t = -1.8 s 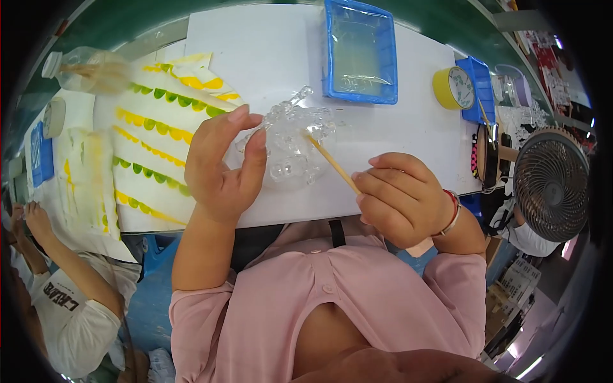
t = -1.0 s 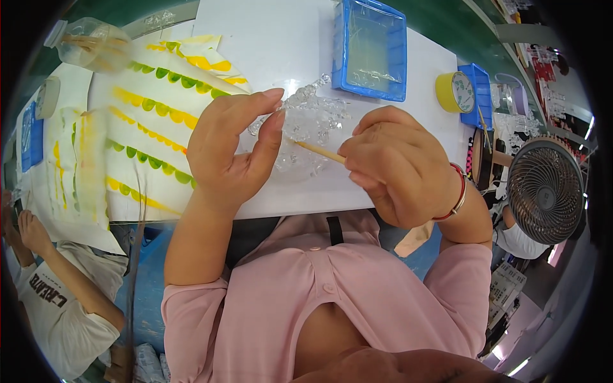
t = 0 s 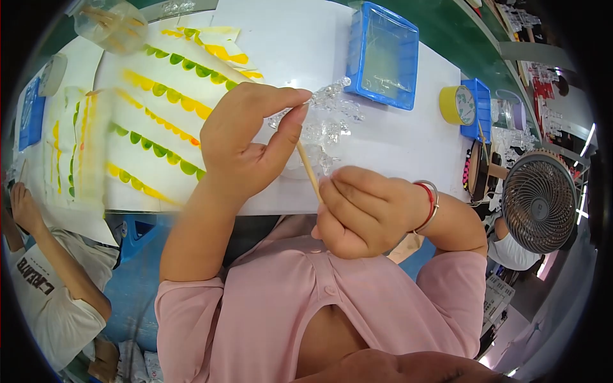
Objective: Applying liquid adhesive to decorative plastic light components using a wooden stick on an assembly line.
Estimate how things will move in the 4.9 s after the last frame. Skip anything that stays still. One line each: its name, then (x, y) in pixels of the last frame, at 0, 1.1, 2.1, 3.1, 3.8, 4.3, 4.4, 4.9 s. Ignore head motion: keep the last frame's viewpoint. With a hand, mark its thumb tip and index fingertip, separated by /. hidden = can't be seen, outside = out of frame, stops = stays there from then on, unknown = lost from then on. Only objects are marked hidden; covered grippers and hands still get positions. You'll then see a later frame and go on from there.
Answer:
wooden glue stick: (309, 172) (348, 128) (383, 134) (395, 130) (400, 154) (407, 177) (426, 174) (445, 117)
left hand: (298, 109)/(303, 96) (287, 105)/(284, 91) (283, 110)/(285, 100) (279, 105)/(271, 88) (272, 96)/(259, 79) (271, 92)/(260, 75) (270, 92)/(260, 75) (280, 104)/(272, 92)
right hand: (318, 218)/(334, 203) (338, 151)/(352, 134) (386, 137)/(396, 134) (415, 144)/(414, 142) (411, 165)/(413, 160) (420, 187)/(420, 181) (446, 186)/(442, 179) (460, 121)/(460, 117)

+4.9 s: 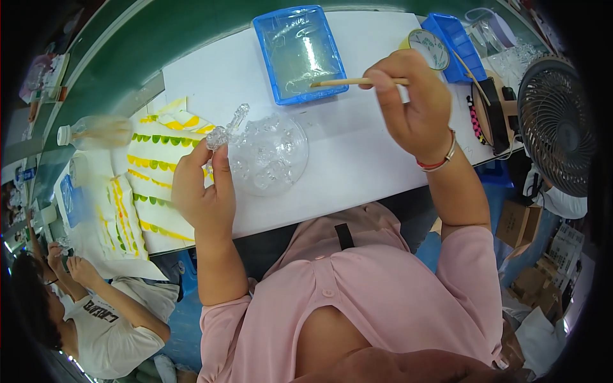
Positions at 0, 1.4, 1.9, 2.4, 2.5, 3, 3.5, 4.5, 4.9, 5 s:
wooden glue stick: (358, 81) (349, 141) (343, 158) (339, 172) (337, 173) (345, 171) (339, 170) (345, 182) (340, 208) (342, 198)
clear plastic ornament with round base: (262, 151) (262, 152) (260, 154) (257, 164) (260, 162) (258, 165) (260, 167) (261, 170) (264, 179) (263, 180)
left hand: (222, 147)/(209, 143) (217, 147)/(205, 139) (217, 146)/(204, 138) (215, 159)/(193, 135) (216, 158)/(194, 133) (214, 160)/(202, 142) (215, 165)/(205, 148) (219, 174)/(201, 157) (226, 189)/(206, 173) (227, 191)/(207, 174)
right hand: (380, 75)/(378, 70) (367, 133)/(367, 134) (362, 158)/(359, 157) (355, 169)/(354, 168) (351, 172)/(350, 171) (362, 165)/(360, 166) (353, 166)/(353, 168) (361, 181)/(359, 182) (355, 207)/(354, 207) (359, 195)/(359, 197)

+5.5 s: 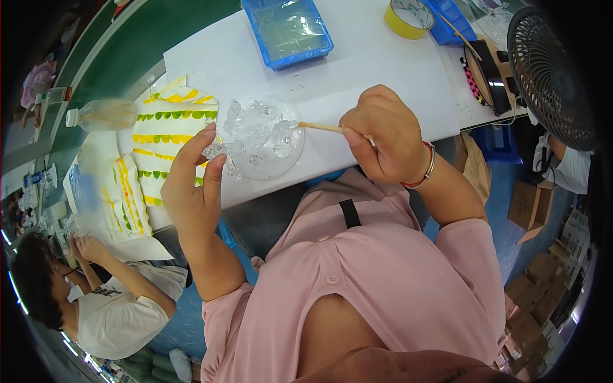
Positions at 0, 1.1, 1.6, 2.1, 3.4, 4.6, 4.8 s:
wooden glue stick: (333, 128) (323, 122) (333, 120) (345, 124) (315, 104) (310, 125) (313, 135)
clear plastic ornament with round base: (259, 138) (254, 128) (254, 129) (253, 128) (240, 128) (248, 139) (249, 139)
left hand: (223, 153)/(209, 132) (250, 153)/(222, 142) (247, 153)/(219, 143) (239, 156)/(218, 145) (211, 162)/(187, 149) (236, 167)/(220, 162) (234, 169)/(218, 164)
right hand: (351, 130)/(349, 131) (347, 131)/(344, 127) (353, 115)/(351, 114) (373, 120)/(368, 120) (330, 90)/(329, 93) (322, 126)/(325, 125) (326, 139)/(327, 138)

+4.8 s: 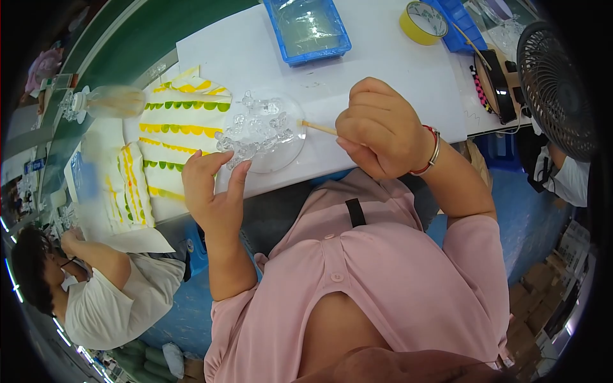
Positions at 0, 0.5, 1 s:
wooden glue stick: (330, 131) (332, 140) (346, 143)
left hand: (245, 162)/(230, 156) (269, 163)/(252, 160) (249, 155)/(237, 138)
right hand: (342, 135)/(344, 135) (347, 140)/(346, 138) (365, 136)/(362, 137)

